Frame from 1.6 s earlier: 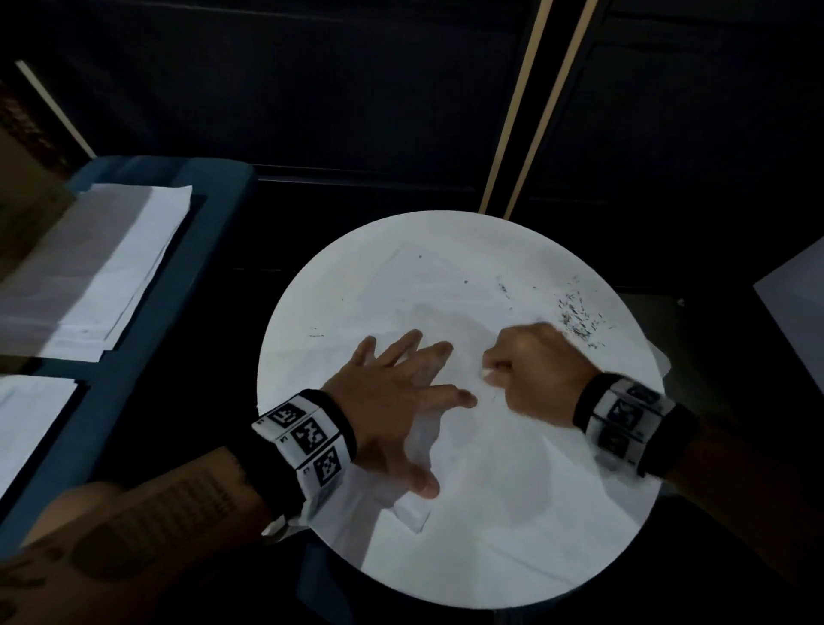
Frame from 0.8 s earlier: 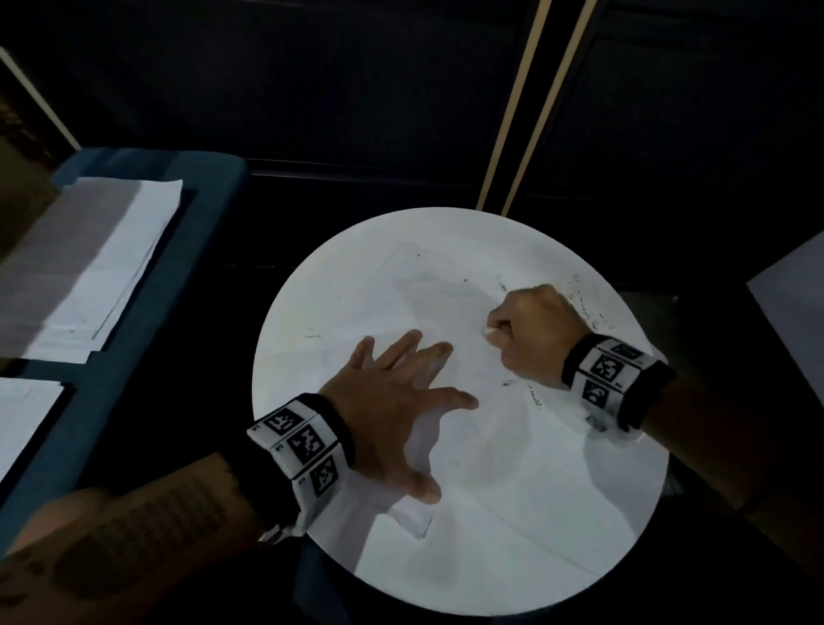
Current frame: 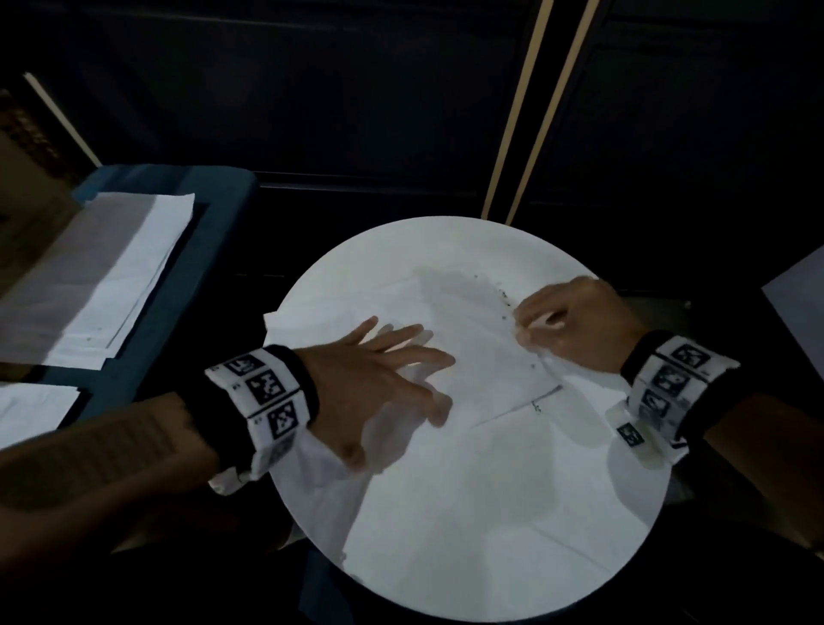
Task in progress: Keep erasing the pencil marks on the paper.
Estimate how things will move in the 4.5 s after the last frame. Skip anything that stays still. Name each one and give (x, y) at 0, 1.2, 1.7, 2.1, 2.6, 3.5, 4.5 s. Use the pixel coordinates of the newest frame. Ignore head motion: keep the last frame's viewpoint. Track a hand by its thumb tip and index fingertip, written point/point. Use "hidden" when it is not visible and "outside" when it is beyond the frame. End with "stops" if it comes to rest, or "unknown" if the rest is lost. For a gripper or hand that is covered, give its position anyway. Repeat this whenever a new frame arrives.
white hole-punched paper sheet: (412, 367) (409, 355) (409, 356) (409, 355) (407, 355) (407, 355) (394, 357)
small white eraser: (519, 330) (490, 334) (491, 304) (498, 328) (501, 365) (465, 325) (489, 280)
left hand: (369, 470)/(447, 416) (468, 463)/(461, 348) (469, 461)/(462, 344) (469, 460)/(460, 341) (470, 459)/(463, 340) (472, 458)/(463, 340) (428, 468)/(461, 356)
right hand: (518, 336)/(520, 333) (500, 340)/(514, 354) (497, 309)/(507, 329) (505, 331)/(520, 348) (514, 367)/(535, 381) (470, 320)/(493, 337) (493, 282)/(501, 295)

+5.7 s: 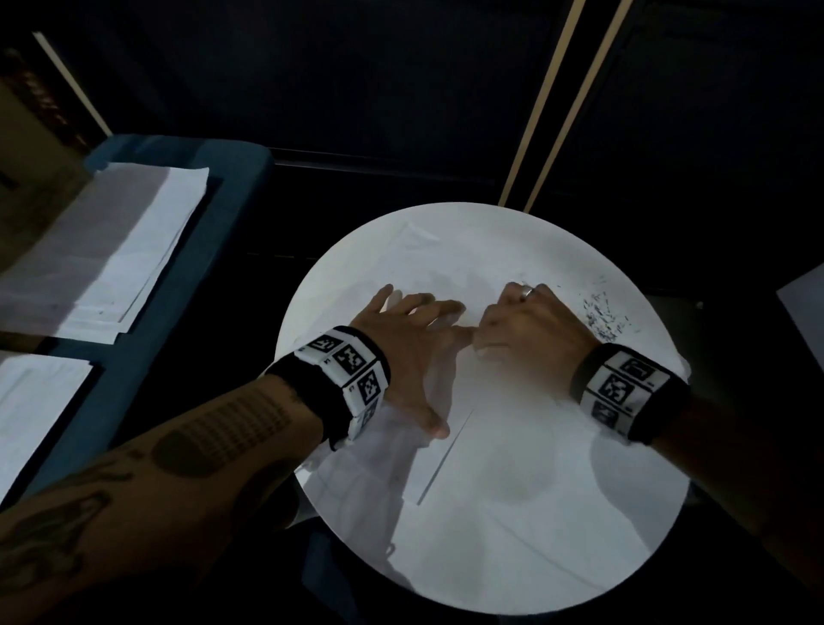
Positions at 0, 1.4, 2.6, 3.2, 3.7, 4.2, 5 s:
white hole-punched paper sheet: (406, 361) (417, 351) (407, 364) (402, 359) (423, 361) (429, 364) (433, 363)
small white eraser: hidden (476, 359) (469, 355) (474, 352) (478, 349) (455, 419) (483, 397)
left hand: (449, 432)/(481, 324) (448, 429)/(474, 319) (408, 411)/(446, 312) (402, 421)/(444, 319) (428, 411)/(450, 313) (448, 437)/(482, 326) (449, 438)/(485, 325)
right hand: (495, 352)/(485, 366) (490, 354)/(485, 369) (478, 356)/(480, 368) (456, 379)/(447, 393) (482, 352)/(477, 357) (476, 402)/(467, 412) (505, 391)/(486, 400)

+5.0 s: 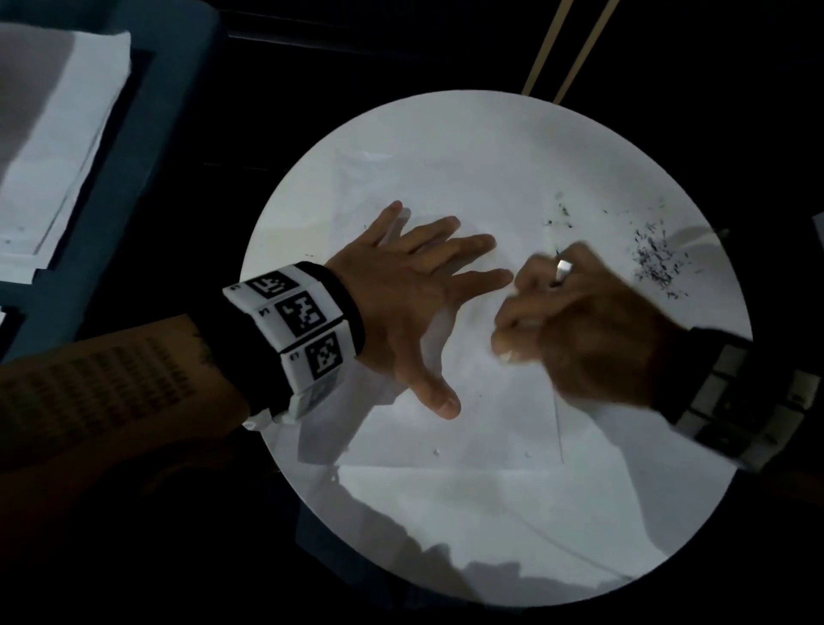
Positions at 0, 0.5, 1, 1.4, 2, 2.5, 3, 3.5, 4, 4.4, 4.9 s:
white hole-punched paper sheet: (444, 316) (443, 317) (462, 336) (463, 337) (454, 335) (461, 333) (452, 332) (459, 333) (441, 345) stops
small white eraser: (503, 356) (471, 344) (532, 307) (493, 343) (455, 366) (515, 303) (459, 360) (569, 333) (553, 345) (531, 369) (592, 335)
left hand: (464, 412)/(512, 265) (470, 409)/(510, 264) (493, 429)/(529, 271) (478, 426)/(521, 280) (481, 423)/(519, 278) (442, 378)/(476, 273) (433, 420)/(494, 296) (443, 422)/(515, 285) (488, 429)/(541, 299) (482, 428)/(542, 296) (491, 430)/(545, 294)
right hand: (531, 348)/(509, 361) (484, 344)/(477, 355) (540, 312)/(536, 311) (522, 359)/(509, 360) (496, 391)/(467, 380) (525, 310)/(513, 311) (492, 385)/(467, 384) (583, 343)/(574, 350) (572, 357)/(556, 366) (568, 389)/(550, 391) (607, 377)/(585, 384)

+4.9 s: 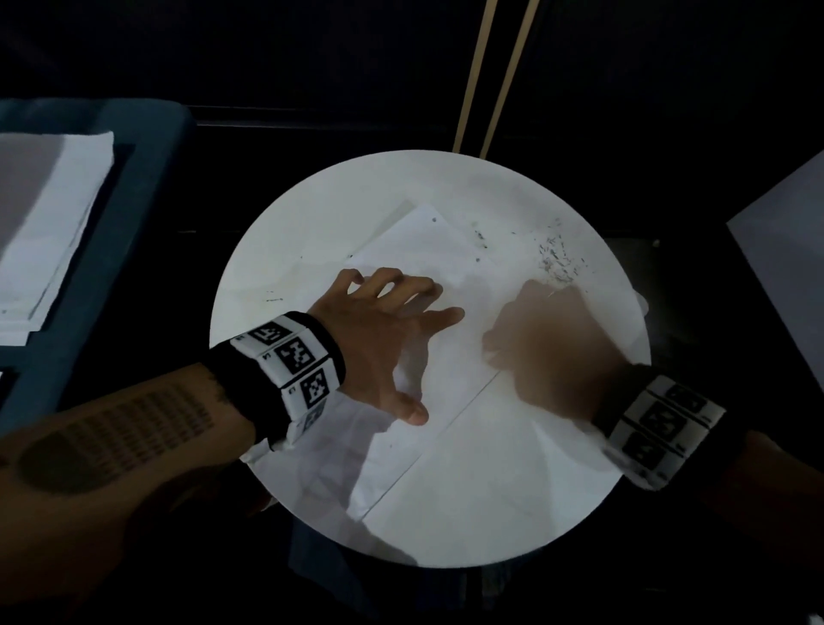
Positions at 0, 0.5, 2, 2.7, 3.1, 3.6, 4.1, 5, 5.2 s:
white hole-punched paper sheet: (393, 354) (405, 368) (386, 364) (385, 346) (451, 290) (474, 284) (469, 272) (450, 229) (438, 231)
small white eraser: (506, 327) (551, 288) hidden hidden hidden hidden hidden (593, 361) (593, 361)
left hand: (432, 415)/(464, 299) (457, 374)/(465, 327) (345, 257)/(286, 233) (248, 392)/(223, 417) (327, 277)/(274, 297) (377, 281)/(352, 314) (364, 244)/(345, 264) (359, 220)/(344, 250) (359, 215)/(344, 243)
right hand: (523, 360)/(508, 369) (554, 285)/(549, 285) (594, 342)/(601, 350) (500, 300)/(500, 302) (572, 293)/(558, 287) (591, 267)/(577, 255) (585, 271)/(578, 266) (477, 276)/(480, 271) (514, 254)/(516, 242)

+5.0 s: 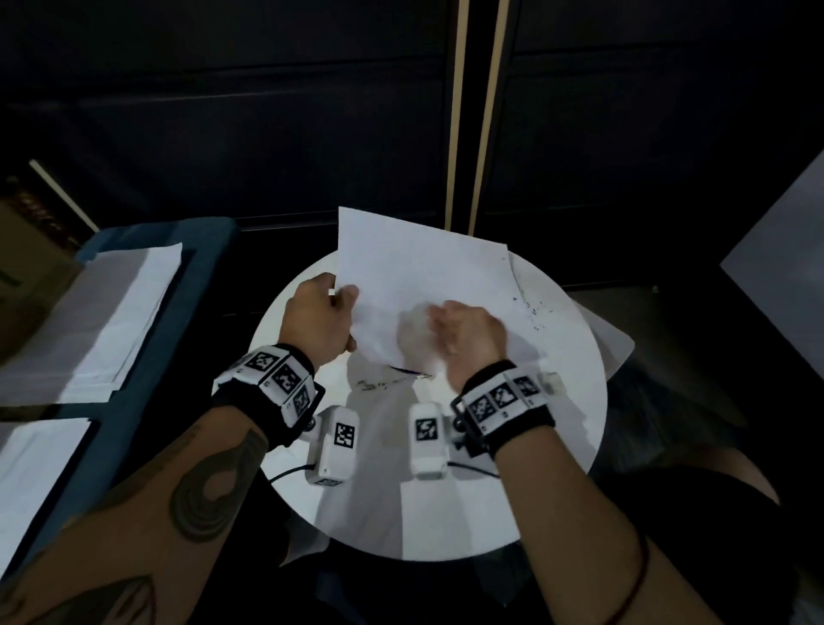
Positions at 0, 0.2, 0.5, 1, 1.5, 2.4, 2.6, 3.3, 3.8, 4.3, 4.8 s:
white hole-punched paper sheet: (422, 286) (413, 289) (419, 299) (400, 283) (378, 276) (271, 186) (244, 208) (213, 238) (248, 242) (241, 260) (301, 293)
left hand: (349, 284)/(340, 307) (348, 280)/(339, 302) (346, 274)/(341, 293) (328, 253)/(320, 276) (302, 243)/(304, 257) (172, 218)/(187, 236) (148, 248)/(158, 261) (131, 276)/(132, 286) (160, 269)/(161, 284) (159, 288)/(157, 300) (211, 313)/(219, 326)
right hand: (441, 318)/(438, 313) (461, 297)/(461, 289) (493, 302)/(489, 290) (495, 282)/(489, 272) (468, 286)/(466, 279) (324, 345)/(320, 331) (268, 339)/(253, 330) (288, 308)/(284, 298) (397, 303)/(389, 294) (482, 326)/(482, 315) (451, 380)/(442, 367)

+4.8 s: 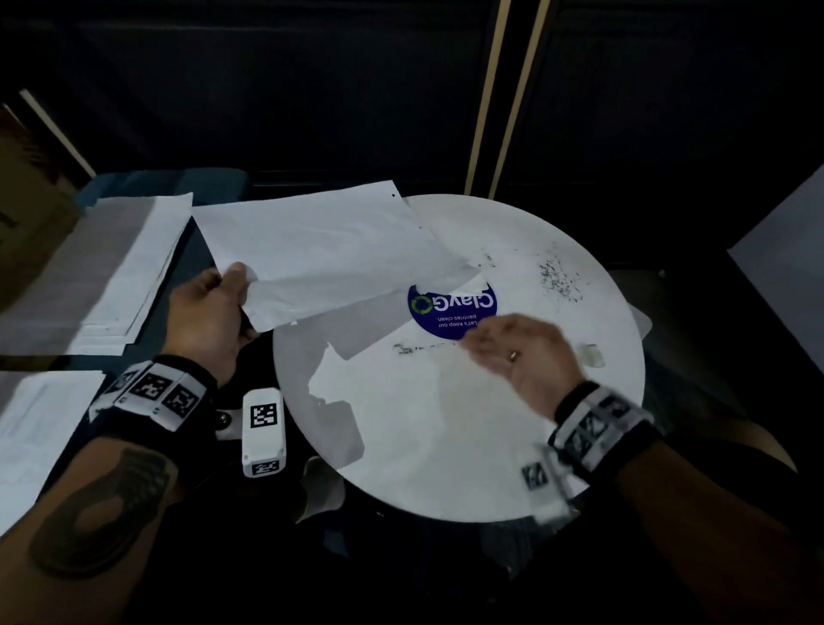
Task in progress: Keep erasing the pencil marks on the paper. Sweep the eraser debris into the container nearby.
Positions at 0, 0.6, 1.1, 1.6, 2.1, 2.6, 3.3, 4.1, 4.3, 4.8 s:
white hole-punched paper sheet: (332, 251) (333, 283) (321, 298) (331, 298) (331, 265) stops
white plastic bin: (641, 322) (641, 322) (641, 322) (641, 322) (641, 322) (602, 322) (639, 307) (629, 334) (631, 338) (654, 296)
pile of dark eraser crumbs: (559, 277) (559, 277) (559, 277) (559, 277) (559, 277) (559, 277) (559, 277) (572, 292) (584, 288) (581, 295)
left hand: (246, 264)/(255, 279) (266, 302)/(267, 318) (267, 329)/(262, 361) (265, 315)/(241, 353) (484, 331)/(475, 345) (562, 252)/(565, 252) (557, 289)/(478, 234) (603, 261)/(532, 224) (627, 295)/(562, 242) (599, 279)/(518, 234)
right hand: (494, 347)/(484, 333) (585, 357)/(592, 350) (354, 274)/(355, 270) (358, 239)/(367, 249) (616, 315)/(607, 313) (637, 330)/(638, 339) (659, 352)/(648, 355) (646, 363)/(651, 363) (662, 363)/(672, 360) (697, 310)/(692, 309)

